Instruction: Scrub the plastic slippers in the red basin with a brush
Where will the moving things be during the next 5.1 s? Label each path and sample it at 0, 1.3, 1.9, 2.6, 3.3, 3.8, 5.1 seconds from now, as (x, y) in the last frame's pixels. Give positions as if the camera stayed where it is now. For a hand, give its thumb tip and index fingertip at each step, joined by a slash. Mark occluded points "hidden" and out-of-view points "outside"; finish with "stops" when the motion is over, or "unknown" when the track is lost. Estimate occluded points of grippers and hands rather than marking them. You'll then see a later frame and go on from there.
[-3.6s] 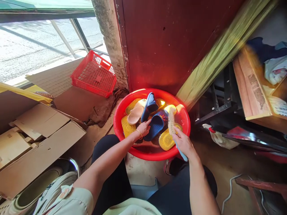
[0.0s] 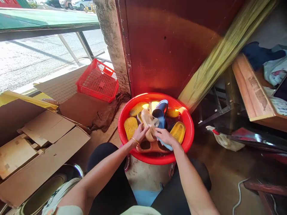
scrub brush with blue handle: (159, 135) (163, 147) (159, 124) (174, 125) (174, 121) (171, 125) (154, 152)
beige flip-flop: (148, 124) (138, 120) (146, 128) (165, 114) (170, 114) stops
yellow cartoon slipper with green insole: (130, 127) (130, 127) (130, 127) (130, 127) (134, 130) (135, 130) (145, 127)
left hand: (150, 128)/(147, 125) (144, 128)/(141, 119) (143, 132)/(144, 122) (157, 121)/(155, 116) (140, 128)/(134, 119) (139, 126)/(138, 120) (143, 121)/(147, 123)
right hand: (155, 135)/(152, 131) (165, 151)/(159, 141) (159, 131)/(157, 123) (173, 132)/(173, 123) (172, 129)/(173, 121) (171, 132)/(171, 124) (158, 156)/(152, 151)

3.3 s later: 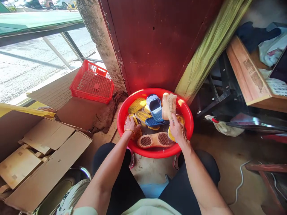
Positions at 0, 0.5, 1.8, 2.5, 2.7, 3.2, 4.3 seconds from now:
scrub brush with blue handle: (173, 113) (169, 117) (155, 146) (158, 144) (171, 132) (170, 131) (173, 132)
beige flip-flop: (155, 140) (155, 140) (155, 140) (155, 140) (155, 140) (160, 139) (151, 132)
yellow cartoon slipper with green insole: (134, 127) (134, 126) (144, 122) (141, 119) (141, 116) (135, 116) (135, 116)
left hand: (140, 124)/(133, 116) (138, 122)/(137, 116) (141, 116)/(146, 119) (137, 114)/(139, 114) (134, 111)/(131, 111) (150, 150)/(155, 134) (140, 139)/(144, 126)
right hand: (171, 121)/(172, 114) (171, 125)/(170, 117) (160, 149)/(153, 145) (159, 147)/(154, 145) (171, 137)/(167, 129) (170, 134)/(166, 128) (173, 136)/(170, 129)

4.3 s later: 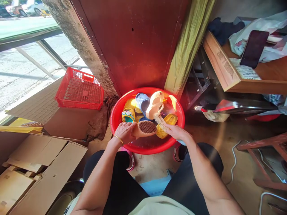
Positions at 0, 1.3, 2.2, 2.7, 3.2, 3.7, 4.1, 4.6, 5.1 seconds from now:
scrub brush with blue handle: (166, 127) (153, 118) (168, 107) (164, 114) (161, 118) stops
beige flip-flop: (143, 129) (141, 115) (146, 116) (147, 123) (147, 125) stops
left hand: (135, 138)/(137, 125) (144, 129)/(135, 118) (141, 130)/(137, 119) (137, 132)/(139, 120) stops
right hand: (166, 130)/(163, 125) (154, 124)/(150, 116) (166, 113)/(174, 105) (160, 120)/(161, 119) (158, 125)/(157, 121) (158, 126)/(157, 123) stops

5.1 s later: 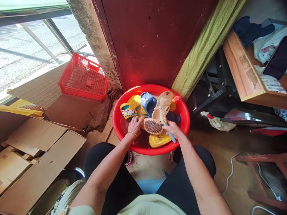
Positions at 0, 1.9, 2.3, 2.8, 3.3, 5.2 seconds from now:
scrub brush with blue handle: (165, 120) (162, 135) (178, 131) (175, 132) (174, 131) (152, 137)
beige flip-flop: (151, 125) hidden (147, 94) (144, 99) stops
yellow cartoon slipper with green insole: (128, 111) (128, 111) (128, 111) (132, 117) (128, 119) (128, 119)
right hand: (162, 127)/(161, 125) (167, 146)/(164, 138) (179, 136)/(178, 131) (176, 136)/(175, 130) (175, 137)/(175, 131) (157, 144)/(152, 137)

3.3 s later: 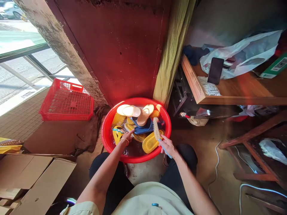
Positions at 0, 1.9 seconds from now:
scrub brush with blue handle: (158, 136) (140, 145)
left hand: (135, 128)/(133, 133) (127, 138)/(126, 134)
right hand: (159, 141)/(160, 135) (144, 151)/(140, 145)

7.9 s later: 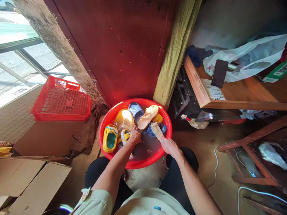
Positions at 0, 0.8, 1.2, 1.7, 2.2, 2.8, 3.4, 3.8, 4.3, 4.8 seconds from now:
scrub brush with blue handle: (160, 134) (160, 135) (160, 135) (159, 136) (158, 135) (157, 148) (164, 142) stops
blue slide slipper: (161, 129) (161, 129) (161, 129) (156, 137) (152, 141) (150, 132) (124, 124) (125, 124) (129, 125) (134, 129)
left hand: (140, 140)/(141, 135) (150, 137)/(146, 139) (149, 140)/(146, 144) (154, 136)/(152, 135) (151, 145)/(151, 144) (144, 134)/(145, 133) (126, 118)/(122, 121) (135, 130)/(132, 129) (139, 132)/(138, 131) (143, 134)/(143, 130)
right hand: (163, 143)/(160, 135) (164, 144)/(160, 136) (163, 144)/(160, 135) (164, 146)/(160, 137) (161, 146)/(158, 138) (165, 162)/(160, 151) (164, 146)/(165, 139) stops

